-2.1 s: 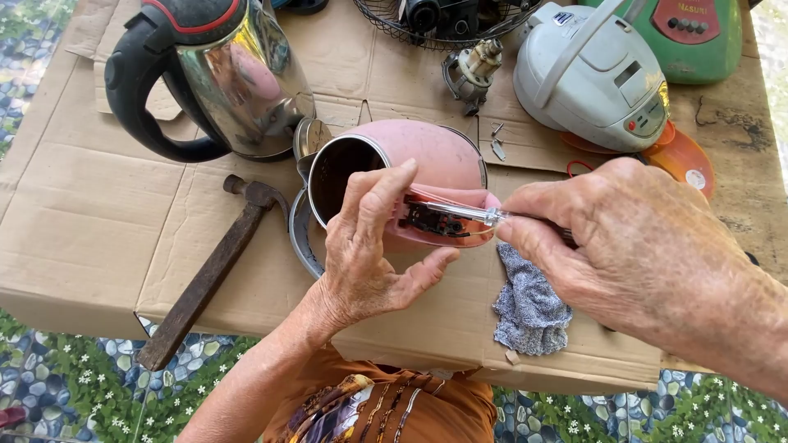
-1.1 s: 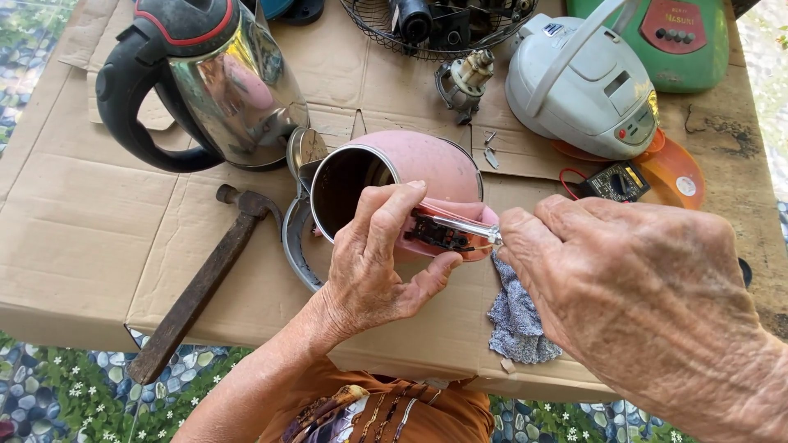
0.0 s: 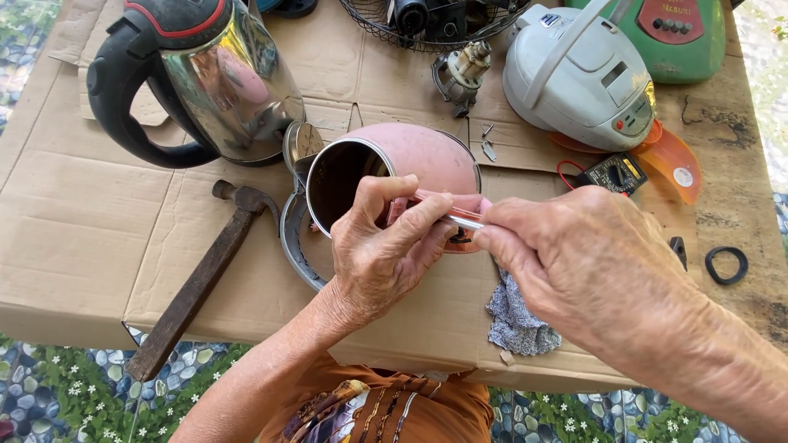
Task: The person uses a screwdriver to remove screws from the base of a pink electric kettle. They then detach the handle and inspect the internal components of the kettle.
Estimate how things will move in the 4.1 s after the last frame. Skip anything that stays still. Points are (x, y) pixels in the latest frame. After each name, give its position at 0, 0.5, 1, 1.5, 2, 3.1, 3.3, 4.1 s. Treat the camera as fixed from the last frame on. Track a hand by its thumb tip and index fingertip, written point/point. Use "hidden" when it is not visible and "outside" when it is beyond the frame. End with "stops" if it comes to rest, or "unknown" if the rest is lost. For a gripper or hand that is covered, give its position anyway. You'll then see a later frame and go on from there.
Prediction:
screwdriver with metal shaft: (472, 225) (471, 223) (444, 216) (461, 224) (443, 218) (479, 237) (479, 235) (466, 226)
left hand: (448, 215)/(444, 196) (455, 206)/(458, 185) (447, 211)/(416, 159) (442, 217)/(432, 195) (437, 209)/(439, 190) (459, 240)/(429, 183) (462, 241)/(431, 185) (461, 229)/(436, 183)
right hand: (489, 229)/(471, 217) (461, 238)/(467, 189) (489, 214)/(489, 189) (479, 232)/(458, 206) (474, 223)/(473, 196) (499, 244)/(502, 243) (501, 242)/(501, 238) (478, 227)/(466, 194)

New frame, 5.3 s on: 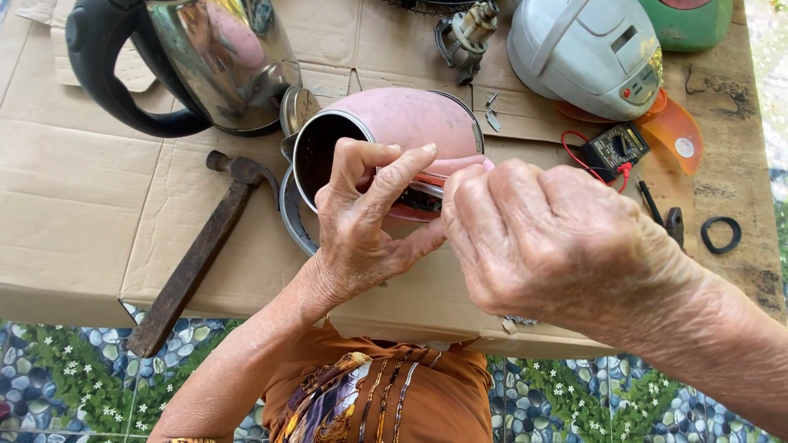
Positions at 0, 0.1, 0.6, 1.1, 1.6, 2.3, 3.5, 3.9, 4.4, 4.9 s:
screwdriver with metal shaft: (435, 191) (434, 191) (420, 189) (466, 201) (456, 208) (460, 208) (461, 204) (453, 204) (465, 199) (457, 201)
left hand: (447, 210)/(431, 151) (444, 210)/(423, 148) (436, 210)/(410, 145) (447, 213)/(395, 139) (457, 220)/(399, 147) (453, 218)/(403, 149) (455, 209)/(429, 151) (415, 208)/(368, 184) (410, 204)/(401, 169) (405, 204)/(400, 178)
right hand: (476, 157)/(491, 163) (476, 166)/(491, 162) (470, 144)/(487, 155) (476, 209)/(496, 178) (466, 218)/(480, 195) (474, 217)/(482, 191) (504, 216)/(513, 201) (490, 221)/(505, 215) (482, 208)/(496, 158) (502, 193)/(504, 178)

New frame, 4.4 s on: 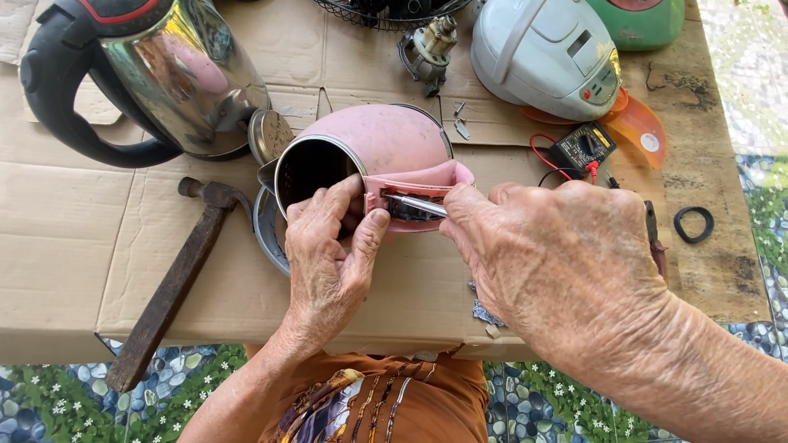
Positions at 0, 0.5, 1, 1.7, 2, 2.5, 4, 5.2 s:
screwdriver with metal shaft: (436, 209) (427, 213) (438, 214) (449, 212) (420, 203) (478, 222) (457, 224) (448, 224)
left hand: (384, 217)/(373, 183) (379, 217)/(373, 192) (387, 224)/(377, 203) (383, 215)/(377, 194) (382, 211)/(376, 188) (380, 220)/(375, 195) (379, 226)/(373, 198) (407, 232)/(400, 210)
right hand: (452, 218)/(463, 168) (469, 203)/(470, 188) (484, 211)/(494, 206) (458, 226)/(494, 215) (467, 166)/(486, 175) (491, 239)/(495, 201) (465, 231)/(462, 198) (488, 218)/(487, 186)

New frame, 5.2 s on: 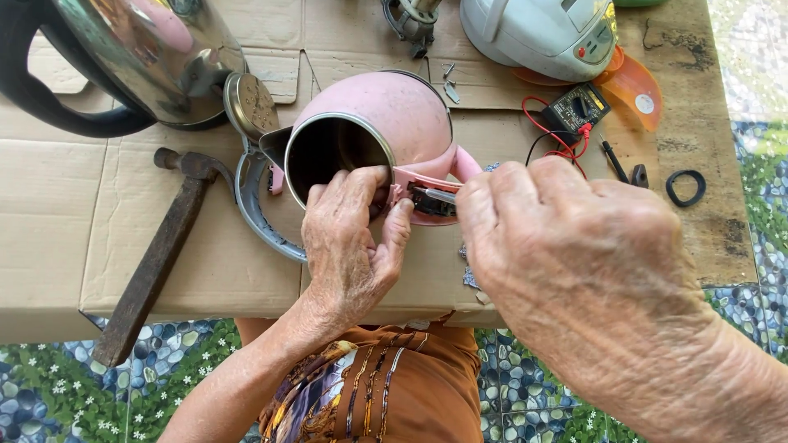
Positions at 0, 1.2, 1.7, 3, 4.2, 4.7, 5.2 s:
pink electric kettle: (374, 139) (366, 137) (346, 133) (342, 143) (346, 145) stops
screwdriver with metal shaft: (448, 198) (445, 185) (487, 195) (442, 246) (432, 264) stops
left hand: (403, 207)/(396, 184) (379, 198)/(374, 174) (353, 191)/(348, 163) (336, 210)/(333, 184) (349, 230)/(346, 201) (349, 232)/(351, 205) (345, 237)/(357, 210)
right hand: (491, 191)/(490, 155) (480, 153)/(486, 147) (469, 209)/(468, 188) (431, 253)/(428, 240) (422, 273)/(428, 246) (426, 275)/(430, 248) (430, 271)/(433, 246)

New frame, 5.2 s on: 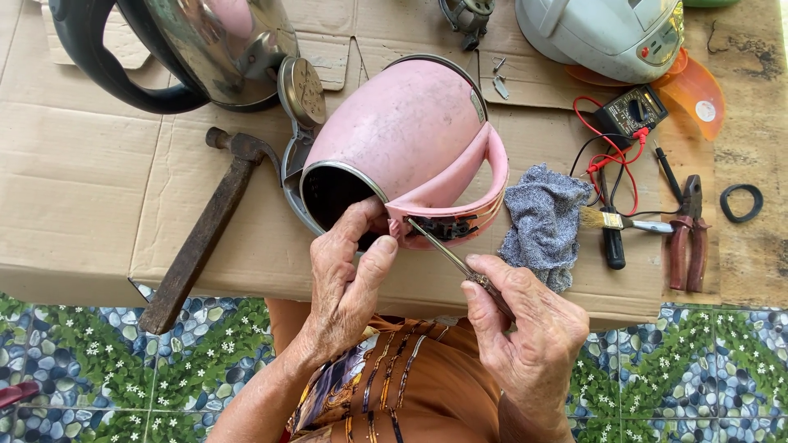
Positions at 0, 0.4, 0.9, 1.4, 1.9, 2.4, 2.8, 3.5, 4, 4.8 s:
screwdriver with metal shaft: (475, 277) (484, 276) (475, 271) (473, 270) (478, 273) (473, 273) (467, 263) (476, 252) (452, 252) (447, 238)
left hand: (387, 246)/(399, 218) (399, 241)/(405, 212) (392, 230)/(399, 226) (392, 233)/(401, 224) (391, 232)/(397, 223) (396, 240)/(396, 228) (396, 240)/(396, 228) (406, 249)/(404, 239) (403, 238)/(399, 225) (399, 237)/(397, 221)
right hand: (469, 285)/(475, 260) (477, 286)/(484, 260) (476, 281)/(479, 250) (481, 284)/(480, 253) (479, 282)/(482, 254) (475, 282)/(477, 254) (479, 279)/(477, 248) (524, 265)/(501, 226) (510, 252)/(482, 232) (507, 238)/(488, 208)

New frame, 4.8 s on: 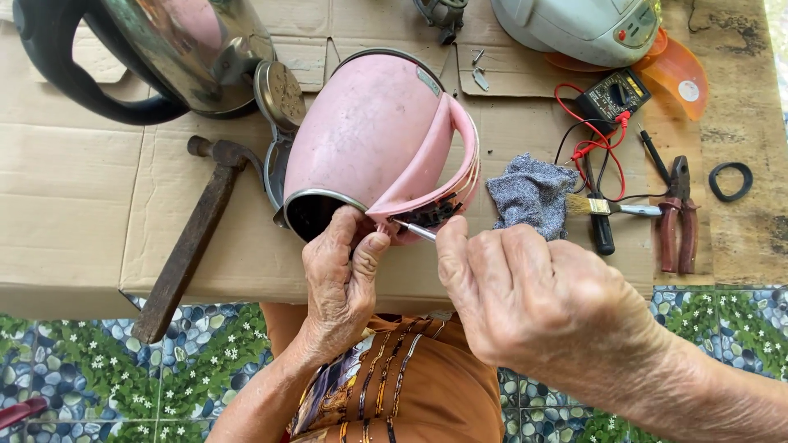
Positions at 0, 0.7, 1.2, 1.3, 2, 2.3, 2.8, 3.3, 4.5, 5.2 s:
pink electric kettle: (374, 145) (381, 146) (374, 138) (367, 138) (341, 152) (339, 159) (347, 160) (357, 160) (374, 150) (376, 150)
screwdriver with metal shaft: (430, 235) (466, 243) (436, 218) (448, 218) (443, 232) (486, 230) (469, 234) (472, 241) (483, 253) (476, 242)
left hand: (385, 236)/(382, 220) (390, 238)/(395, 227) (369, 221)/(375, 211) (356, 221)/(365, 213) (306, 225)/(317, 194) (296, 240)/(307, 213) (307, 243)/(318, 215) (330, 243)/(339, 223) (377, 233)/(379, 220) (384, 234)/(386, 218)
right hand: (490, 233)/(469, 204) (482, 257)/(466, 223) (486, 224)/(467, 184) (483, 229)/(473, 182) (464, 253)/(454, 217) (497, 246)/(492, 205) (481, 243)/(477, 211) (503, 250)/(491, 211) (495, 259)/(495, 228) (489, 248)/(487, 223)

